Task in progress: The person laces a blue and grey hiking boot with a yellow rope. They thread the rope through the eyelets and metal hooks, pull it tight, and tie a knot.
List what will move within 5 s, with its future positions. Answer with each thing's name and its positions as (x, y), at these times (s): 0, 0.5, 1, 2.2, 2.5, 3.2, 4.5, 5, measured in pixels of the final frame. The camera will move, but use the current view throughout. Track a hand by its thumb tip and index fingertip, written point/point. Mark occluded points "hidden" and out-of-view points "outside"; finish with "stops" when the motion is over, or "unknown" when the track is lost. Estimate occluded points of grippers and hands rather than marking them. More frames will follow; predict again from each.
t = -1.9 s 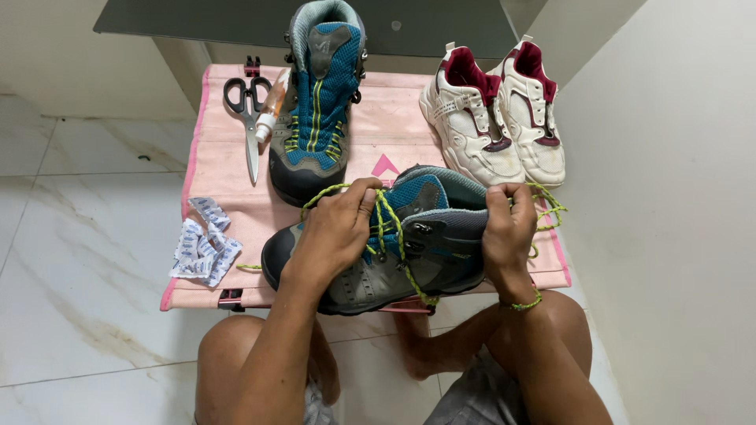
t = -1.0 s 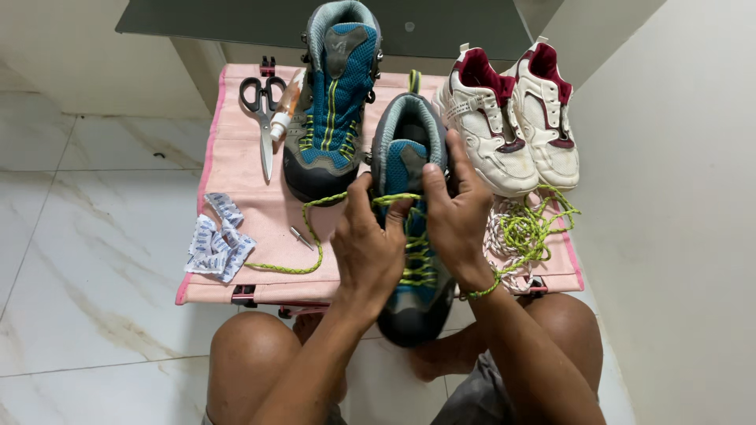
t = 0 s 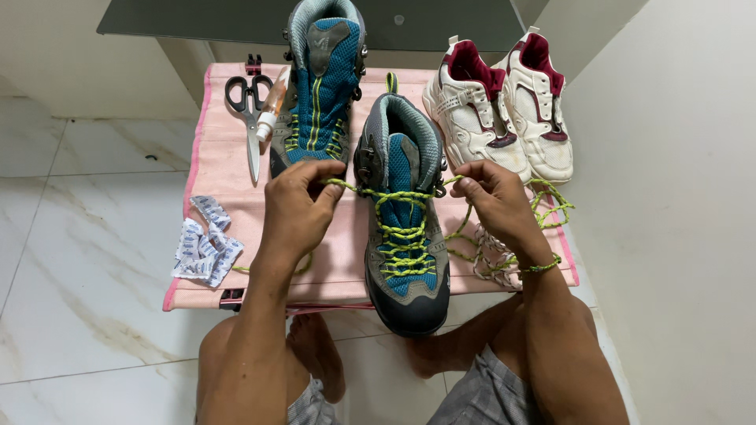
left hand: (342, 186)/(348, 166) (312, 165)/(325, 147) (342, 174)/(360, 139) (397, 168)/(387, 145) (398, 163)/(352, 118) (349, 169)/(354, 183) (337, 155)/(343, 165) (335, 156)/(342, 176)
right hand: (462, 182)/(454, 171) (485, 165)/(477, 163) (457, 178)/(448, 161) (413, 185)/(417, 142) (416, 184)/(420, 151) (446, 173)/(438, 174) (469, 167)/(476, 165) (486, 181)/(497, 175)

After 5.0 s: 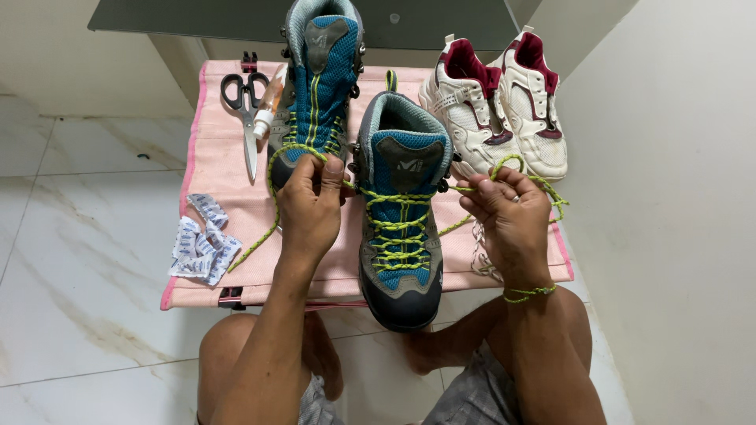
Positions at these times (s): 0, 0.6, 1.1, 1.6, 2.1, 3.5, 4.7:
yellow rope lace: (397, 217) (383, 201) (378, 199) (398, 217) (397, 214) (396, 181) (396, 200)
left hand: (334, 154)/(341, 174) (431, 202)/(436, 195) (432, 196)/(436, 187) (332, 161)/(329, 207) (312, 147)/(322, 142) (282, 133)/(278, 118) (343, 170)/(354, 169)
right hand: (484, 178)/(494, 173) (444, 196)/(434, 198) (455, 189)/(450, 192) (492, 157)/(484, 155) (512, 137)/(497, 140) (496, 140)/(465, 159) (434, 183)/(441, 172)

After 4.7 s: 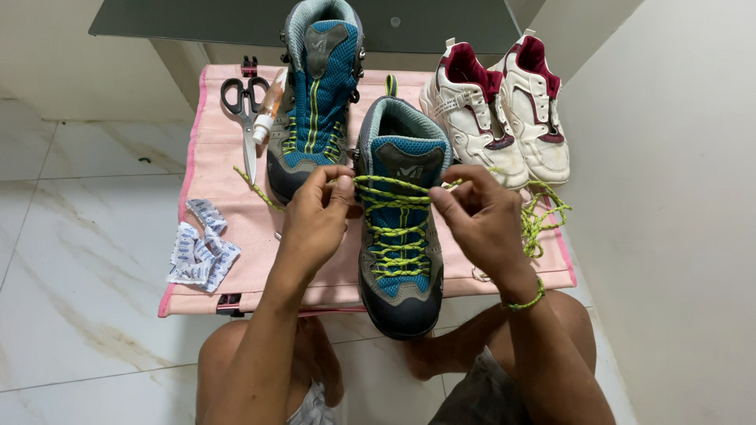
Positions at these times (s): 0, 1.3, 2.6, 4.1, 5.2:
left hand: (343, 176)/(354, 175) (345, 163)/(343, 150) (341, 145)/(334, 142) (376, 169)/(344, 146) (342, 155)/(344, 142)
right hand: (434, 189)/(442, 178) (456, 177)/(454, 173) (448, 167)/(458, 150) (431, 183)/(439, 186) (449, 172)/(447, 161)

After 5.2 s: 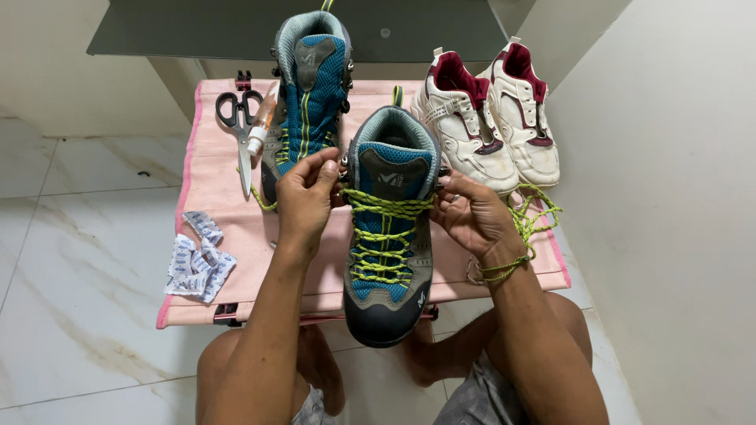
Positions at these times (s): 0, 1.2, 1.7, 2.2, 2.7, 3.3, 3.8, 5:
yellow rope lace: (387, 215) (388, 215) (389, 214) (387, 215) (384, 215) (361, 194) (358, 195) (445, 191)
left hand: (333, 164)/(335, 151) (342, 170)/(331, 153) (351, 172)/(346, 153) (351, 167)/(345, 150) (331, 162)/(330, 144) (432, 204)/(429, 192) (424, 212)/(420, 209) (420, 187)/(442, 172)
right hand: (439, 177)/(437, 166) (433, 195)/(439, 182) (449, 183)/(448, 168) (452, 185)/(451, 172) (453, 176)/(461, 165) (446, 177)/(458, 168) (449, 172)/(462, 165) (464, 171)/(484, 138)

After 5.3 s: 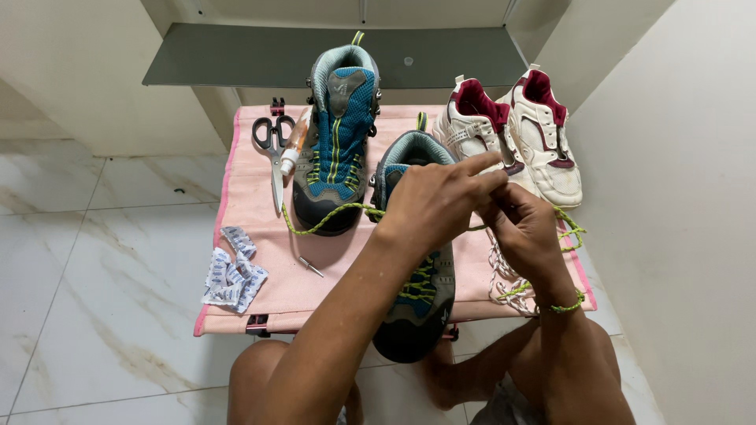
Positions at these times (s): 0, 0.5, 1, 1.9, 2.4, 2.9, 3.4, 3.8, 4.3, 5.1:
blue and grey hiking boot: (416, 250) (415, 245) (394, 238) (397, 250) (395, 245) stops
yellow rope lace: (380, 215) (377, 212) (405, 236) (421, 251) (423, 233) (419, 226) (419, 221) (421, 221) (424, 224) (420, 227)
left hand: (462, 193)/(504, 174) (464, 198)/(456, 182) (438, 200)/(437, 188) (422, 245)/(410, 234) (420, 241)/(421, 228) (418, 231)/(415, 224) (418, 226)/(413, 212) (419, 228)/(415, 217) (416, 233)/(413, 228) (410, 231)/(406, 232)
right hand: (480, 200)/(477, 197) (463, 207)/(463, 190) (452, 219)/(464, 211) (448, 232)/(460, 227) (462, 203)/(464, 205) (457, 196)/(463, 196) (457, 197)/(472, 187) (439, 214)/(445, 199) (443, 211)/(450, 207) (439, 219)/(442, 213)

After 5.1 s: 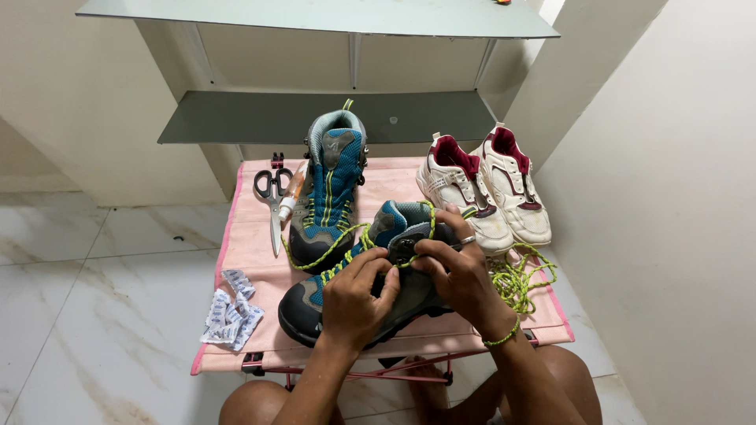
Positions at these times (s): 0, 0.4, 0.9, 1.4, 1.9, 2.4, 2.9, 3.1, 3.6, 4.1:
yellow rope lace: (402, 264) (402, 257) (401, 254) (402, 252) (405, 253) (407, 254) (366, 243) (368, 243) (367, 239) (401, 268)
left hand: (392, 268)/(389, 269) (394, 268)/(392, 270) (397, 267)/(393, 269) (397, 266)/(395, 270) (407, 262)/(405, 239) (409, 265)/(404, 252) (403, 264)/(400, 250) (406, 267)/(404, 251) (407, 264)/(406, 254) (410, 278)/(403, 253)
right hand: (418, 257)/(420, 251) (405, 251)/(422, 240) (403, 234)/(415, 231) (403, 227)/(415, 232) (404, 234)/(412, 230) (404, 236)/(411, 233) (407, 255)/(408, 251) (410, 254)/(411, 251) (404, 244)/(409, 247) (402, 242)/(408, 243)

